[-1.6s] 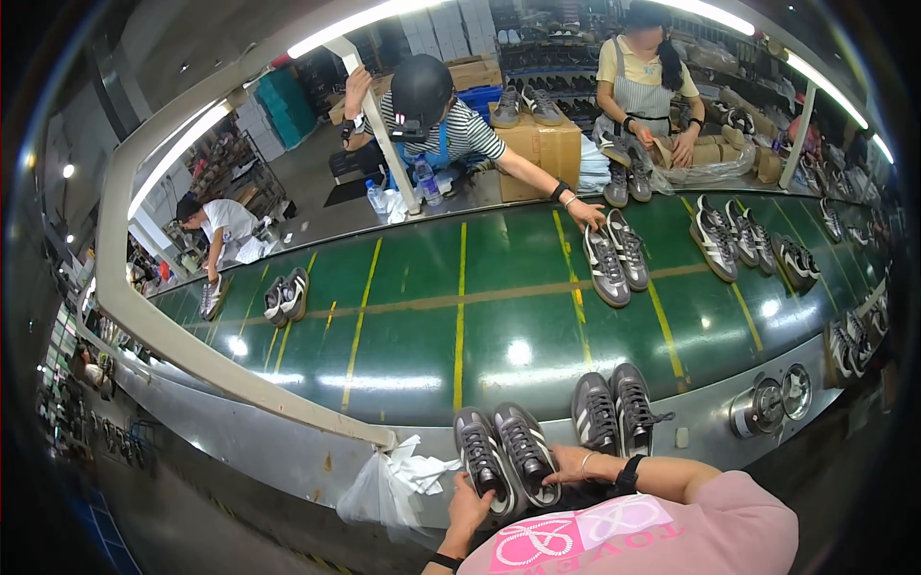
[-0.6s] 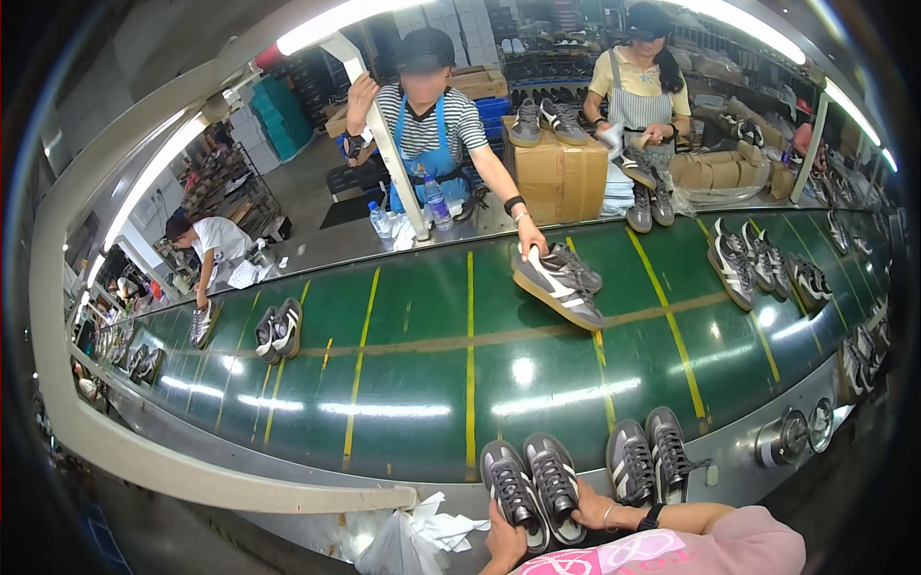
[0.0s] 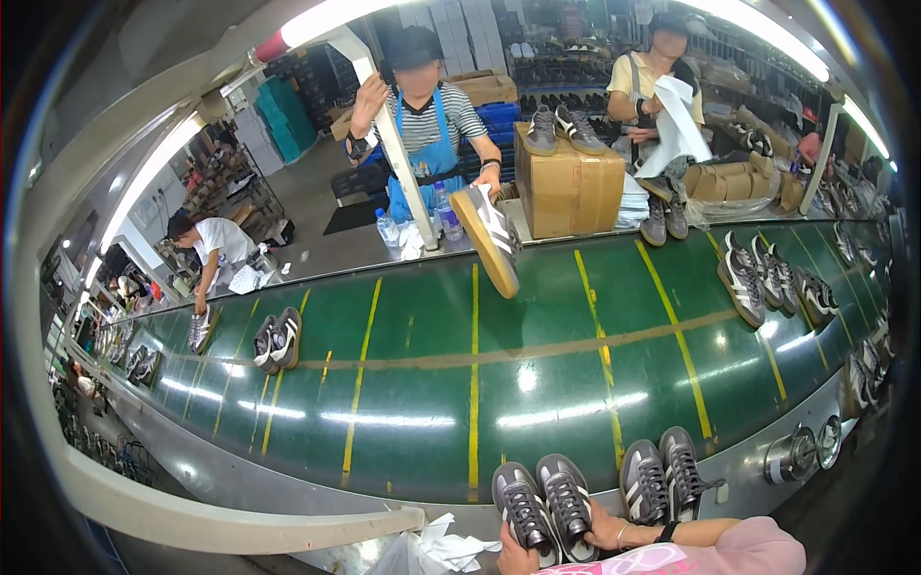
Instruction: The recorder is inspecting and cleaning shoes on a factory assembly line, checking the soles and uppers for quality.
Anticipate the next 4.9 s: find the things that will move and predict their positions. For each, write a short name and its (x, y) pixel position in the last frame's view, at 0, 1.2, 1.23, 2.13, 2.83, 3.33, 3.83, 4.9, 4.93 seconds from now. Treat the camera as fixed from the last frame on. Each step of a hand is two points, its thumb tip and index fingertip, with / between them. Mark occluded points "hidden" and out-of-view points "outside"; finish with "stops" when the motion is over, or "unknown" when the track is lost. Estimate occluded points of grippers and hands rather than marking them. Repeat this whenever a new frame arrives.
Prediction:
grey sneaker with white stripes: (524, 515) (518, 507) (518, 506) (531, 493) (529, 503) (520, 497) (524, 497) (542, 493) (539, 493)
grey sneaker with white stripes: (568, 506) (561, 501) (562, 501) (579, 486) (578, 495) (584, 486) stops
left hand: (531, 546)/(506, 525) (528, 540)/(499, 516) (527, 540)/(498, 516) (510, 498)/(520, 492) (516, 504)/(514, 495) (516, 537)/(525, 518) (530, 546)/(535, 525) (563, 536)/(544, 509) (571, 538)/(551, 508)
right hand: (581, 536)/(590, 498) (578, 529)/(590, 490) (577, 528)/(589, 489) (598, 474)/(591, 466) (598, 486)/(593, 472) (619, 497)/(600, 488) (613, 515)/(596, 493) (614, 508)/(604, 494) (614, 507)/(604, 493)

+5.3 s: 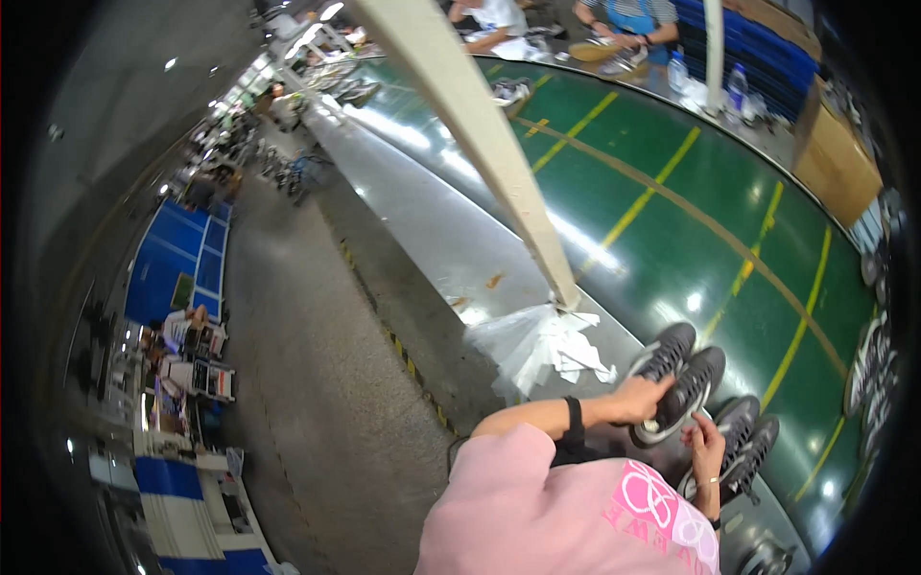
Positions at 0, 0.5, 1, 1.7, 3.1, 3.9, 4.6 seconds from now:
grey sneaker with white stripes: (661, 361) (684, 154) (681, 165) stops
grey sneaker with white stripes: (686, 392) (709, 193) (694, 187) stops
grey sneaker with white stripes: (735, 430) (735, 430) (735, 430) (720, 443) (725, 421) hidden hidden
grey sneaker with white stripes: (753, 454) (753, 454) (728, 465) (724, 454) (745, 442) hidden hidden
left hand: (651, 406)/(671, 374) (713, 189)/(700, 157) (698, 415)/(704, 406) (697, 452)/(714, 416) (697, 407)/(689, 404) (699, 444)/(686, 437) (705, 435)/(692, 424)
right hand: (695, 428)/(693, 414) (726, 433)/(725, 421) (726, 497)/(726, 493) (730, 488)/(736, 488) (742, 491)/(746, 473) unknown

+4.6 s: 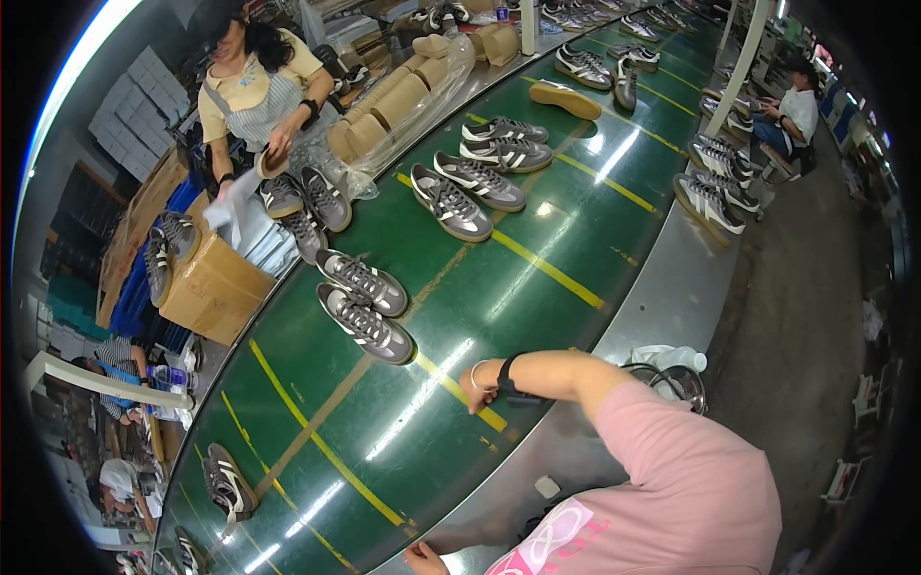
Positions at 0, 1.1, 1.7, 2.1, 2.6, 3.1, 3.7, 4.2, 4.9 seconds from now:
grey sneaker with white stripes: (625, 83) (625, 83) (625, 83) (625, 83) (625, 83) (625, 83) (629, 88) (545, 107) (534, 112)
grey sneaker with white stripes: (564, 101) (564, 101) (564, 101) (564, 101) (564, 101) (564, 101) (537, 109) (521, 132) (510, 134)
left hand: (424, 542)/(418, 544) (410, 533)/(409, 539) (431, 529)/(431, 536) (673, 426)/(663, 431) (717, 269)/(710, 270) (642, 159)/(623, 151) (568, 117)/(549, 109) (569, 144)/(554, 142) (708, 270)/(701, 269)
right hand: (472, 413)/(486, 405) (442, 526)/(435, 521) (687, 451)/(680, 445) (764, 390)/(757, 388) (765, 258)/(759, 257) (643, 111)/(653, 104) (635, 108)/(639, 91) (598, 129)/(588, 122) (758, 275)/(749, 280)

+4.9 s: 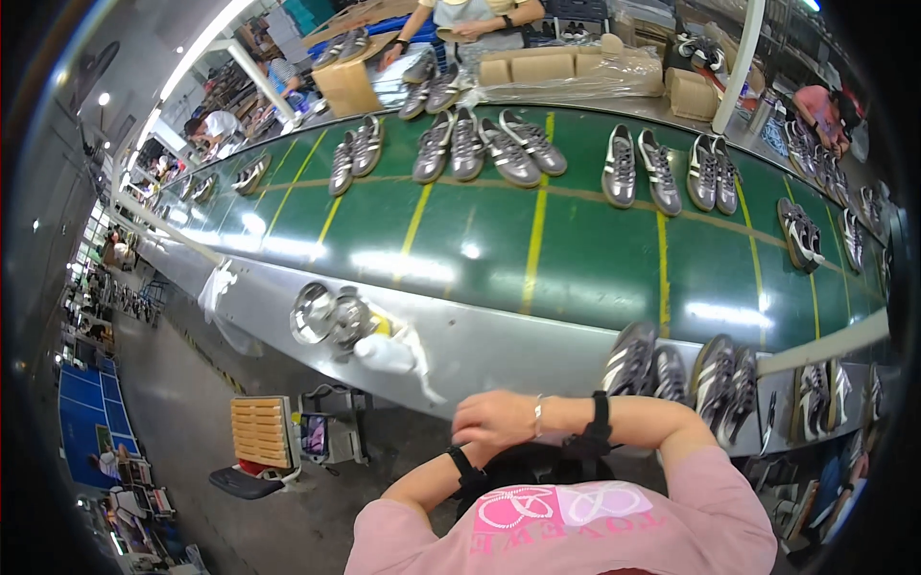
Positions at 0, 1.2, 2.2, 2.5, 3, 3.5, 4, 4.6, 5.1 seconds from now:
left hand: (535, 421)/(534, 411) (329, 436)/(329, 419) (286, 326)/(301, 326) (270, 309)/(284, 307) (268, 294)/(278, 293) (277, 290)/(286, 289) (282, 295)/(291, 295) (280, 294)/(289, 294) (307, 294)/(313, 295)
right hand: (461, 439)/(464, 435) (230, 489)/(234, 486) (177, 275)/(180, 275) (192, 263)/(198, 264) (186, 255)/(190, 254) (188, 252)/(192, 253) (187, 254)/(192, 255) (210, 259)/(215, 257) (199, 253)/(205, 253)

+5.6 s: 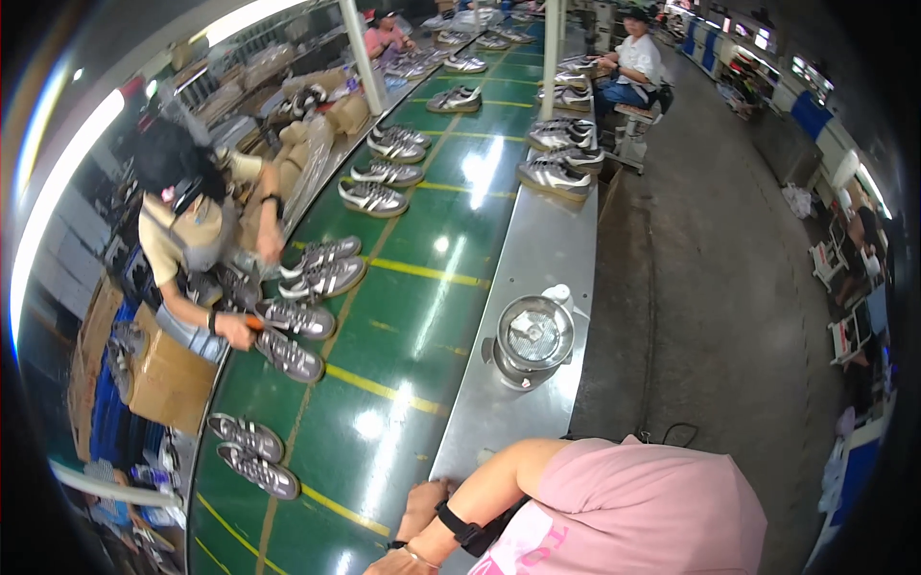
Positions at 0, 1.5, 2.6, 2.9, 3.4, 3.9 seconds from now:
grey sneaker with white stripes: (259, 471) (259, 471) (250, 472) (255, 477) (296, 533) (430, 551)
grey sneaker with white stripes: (246, 437) (246, 437) (247, 444) (252, 445) (254, 516) (388, 572)
left hand: (445, 490)/(445, 485) (350, 520)/(349, 515) (218, 456)/(203, 439) (230, 457)/(223, 450) (263, 549)/(259, 543) outside
right hand: outside outside (444, 539)/(445, 531) (445, 536)/(446, 529) (441, 539)/(440, 532) (421, 508)/(421, 505)

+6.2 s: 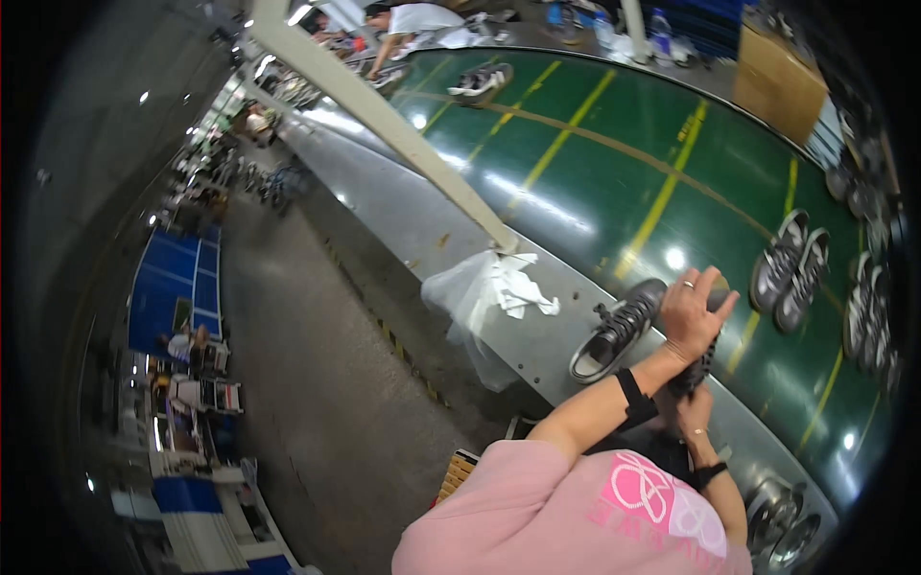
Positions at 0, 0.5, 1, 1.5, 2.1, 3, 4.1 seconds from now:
grey sneaker with white stripes: (701, 345) (699, 339) (702, 345) (689, 344) (690, 389) stops
grey sneaker with white stripes: (619, 331) (619, 331) (619, 331) (619, 331) (622, 334) (742, 316) (756, 330)
left hand: (728, 295)/(713, 273) (729, 287)/(713, 264) (739, 301)/(726, 274) (717, 273)/(701, 259) (659, 302)/(639, 282) (754, 268)/(727, 226) (778, 289)/(759, 243)
right hand: (678, 384)/(682, 375) (664, 376)/(668, 364) (670, 383)/(667, 372) (721, 423)/(720, 409) (731, 424)/(734, 411) (694, 386)/(693, 372) (690, 390)/(687, 377)

